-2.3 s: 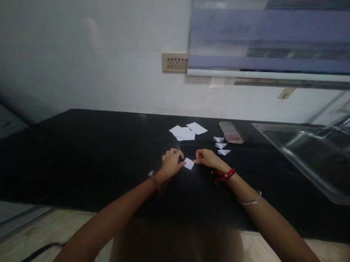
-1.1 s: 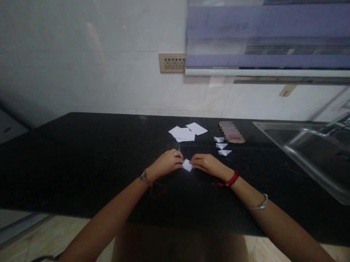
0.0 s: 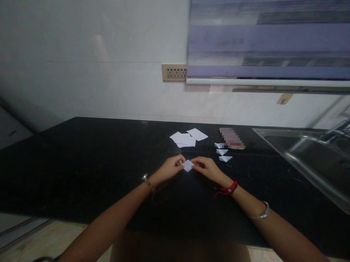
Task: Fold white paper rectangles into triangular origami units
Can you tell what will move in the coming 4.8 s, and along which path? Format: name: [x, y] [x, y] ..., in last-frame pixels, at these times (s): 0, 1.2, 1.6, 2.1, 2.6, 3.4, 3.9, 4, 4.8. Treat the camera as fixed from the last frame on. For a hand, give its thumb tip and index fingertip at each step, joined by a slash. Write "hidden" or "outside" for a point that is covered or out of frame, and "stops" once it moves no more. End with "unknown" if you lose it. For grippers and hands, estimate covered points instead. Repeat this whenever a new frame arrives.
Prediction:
left hand: [184, 166]/[185, 165] [180, 169]/[182, 171] [184, 170]/[185, 170] [182, 171]/[182, 173] [180, 174]/[187, 173] [174, 176]/[188, 174] [175, 175]/[187, 173] [178, 174]/[186, 174] [187, 170]/[187, 168]
right hand: [193, 167]/[190, 164] [196, 171]/[193, 172] [195, 172]/[192, 172] [196, 173]/[192, 174] [200, 174]/[191, 174] [204, 176]/[193, 174] [202, 174]/[192, 172] [198, 175]/[190, 171] [194, 168]/[191, 171]

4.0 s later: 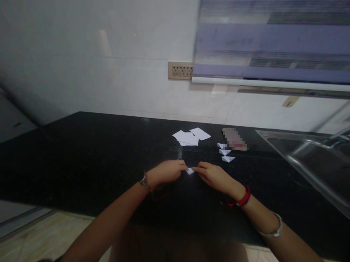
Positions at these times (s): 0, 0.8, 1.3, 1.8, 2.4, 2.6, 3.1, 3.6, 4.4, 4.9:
white folded origami paper: [190, 171] [192, 166] [193, 168] [192, 161] [192, 162] [194, 163] stops
left hand: [181, 172]/[189, 172] [190, 169]/[190, 167] [191, 168]/[190, 171] [192, 163]/[193, 164] [189, 164]/[188, 168] [190, 166]/[190, 167] [192, 164]/[193, 163] [195, 163]/[193, 166] stops
right hand: [201, 174]/[192, 170] [197, 167]/[194, 169] [195, 169]/[196, 172] [196, 165]/[197, 162] [195, 167]/[192, 164] [198, 165]/[194, 159] [198, 163]/[197, 162] [198, 163]/[195, 162] [195, 164]/[195, 166] [196, 165]/[195, 163]

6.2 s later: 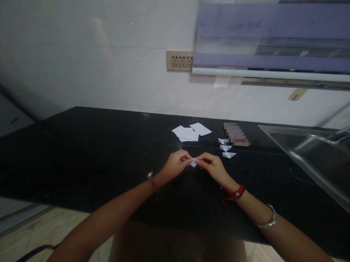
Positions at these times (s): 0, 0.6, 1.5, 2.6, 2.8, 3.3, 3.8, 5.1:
white folded origami paper: [194, 162] [195, 155] [193, 155] [191, 167] [187, 173] [185, 174] [187, 169] [186, 174]
left hand: [193, 160]/[191, 163] [189, 154]/[189, 155] [188, 150]/[187, 152] [189, 159]/[189, 161] [188, 164]/[190, 167] [182, 173]/[177, 170] [182, 170]/[181, 170] [184, 172]/[180, 173]
right hand: [196, 161]/[194, 162] [201, 156]/[201, 157] [199, 158]/[198, 158] [197, 165]/[191, 165] [193, 175]/[186, 176] [192, 175]/[183, 169] [192, 175]/[186, 165] [191, 177]/[188, 178]

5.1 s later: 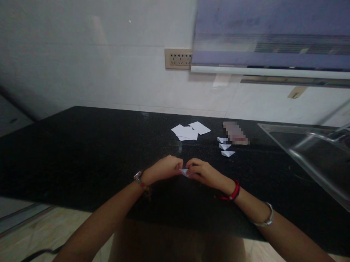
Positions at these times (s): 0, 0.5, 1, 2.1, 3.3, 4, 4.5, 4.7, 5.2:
white folded origami paper: [185, 172] [187, 172] [187, 172] [188, 169] [187, 169] [194, 174] [193, 171] [190, 165] [190, 164]
left hand: [183, 171]/[179, 172] [180, 171]/[179, 171] [181, 172]/[179, 172] [185, 172]/[183, 169] [183, 170]/[181, 169] [189, 172]/[186, 171] [190, 170]/[185, 170] [187, 166]/[183, 166] [185, 164]/[183, 163]
right hand: [190, 176]/[187, 177] [190, 175]/[187, 174] [191, 175]/[187, 172] [192, 174]/[187, 168] [193, 168]/[190, 167] [198, 170]/[194, 172] [195, 167]/[193, 170] [196, 173]/[190, 160] [199, 163]/[196, 163]

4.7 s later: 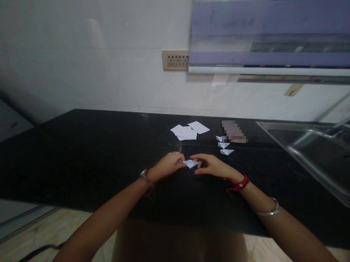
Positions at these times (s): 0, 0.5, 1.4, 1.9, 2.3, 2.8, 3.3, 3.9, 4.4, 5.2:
white folded origami paper: [190, 164] [190, 163] [193, 161] [233, 163] [232, 161] stops
white rectangular paper sheet: [184, 131] [184, 131] [184, 131] [184, 131] [184, 131] [184, 131] [184, 131] [182, 131] [185, 131] [188, 154]
left hand: [187, 165]/[183, 165] [185, 164]/[183, 162] [188, 163]/[185, 161] [206, 167]/[204, 164] [215, 163]/[213, 161] [205, 157]/[205, 157] [182, 147]/[183, 147] [174, 144]/[174, 145] [174, 145]/[174, 145] [180, 155]/[182, 153]
right hand: [195, 172]/[190, 159] [198, 162]/[195, 162] [201, 159]/[199, 159] [240, 162]/[239, 162] [238, 160]/[237, 160] [240, 158]/[237, 155] [212, 144]/[209, 144] [190, 138]/[189, 140] [193, 134]/[191, 135] [197, 155]/[194, 149]

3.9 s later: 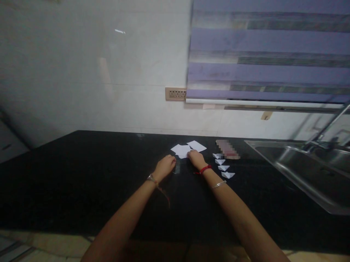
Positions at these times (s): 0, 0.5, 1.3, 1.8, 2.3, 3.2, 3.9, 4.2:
white rectangular paper sheet: [182, 150] [185, 150] [190, 171] [188, 179] stops
left hand: [175, 162]/[176, 163] [176, 163]/[175, 164] [183, 172]/[184, 170] [181, 173]/[182, 174] [184, 176]/[185, 174] [185, 185]/[188, 177] stops
right hand: [189, 156]/[189, 158] [192, 152]/[191, 154] [197, 172]/[195, 166] [199, 176]/[190, 176] [199, 180]/[190, 180] [199, 182]/[191, 184] stops

